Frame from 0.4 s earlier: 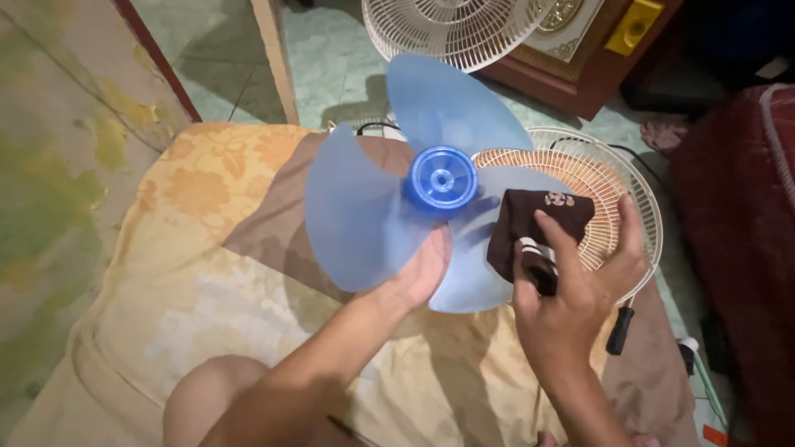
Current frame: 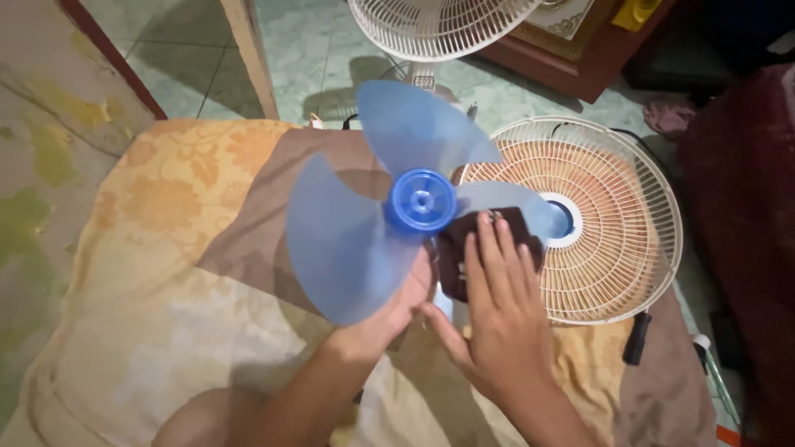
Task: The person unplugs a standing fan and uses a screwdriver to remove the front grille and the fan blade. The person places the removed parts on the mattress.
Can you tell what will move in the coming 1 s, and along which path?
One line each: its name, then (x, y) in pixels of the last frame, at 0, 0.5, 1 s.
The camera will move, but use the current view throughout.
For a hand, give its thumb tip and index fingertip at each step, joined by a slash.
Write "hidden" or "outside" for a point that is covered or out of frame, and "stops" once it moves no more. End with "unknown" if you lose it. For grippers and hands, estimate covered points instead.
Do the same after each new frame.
blue three-bladed fan blade: (420, 206) (342, 236) (371, 235)
dark brown cloth: (484, 252) (395, 240) (426, 248)
left hand: (389, 229)/(404, 211) (357, 246)/(375, 232) (404, 324)/(405, 302)
right hand: (428, 303)/(477, 235) (360, 315)/(380, 237) (424, 309)/(419, 255)

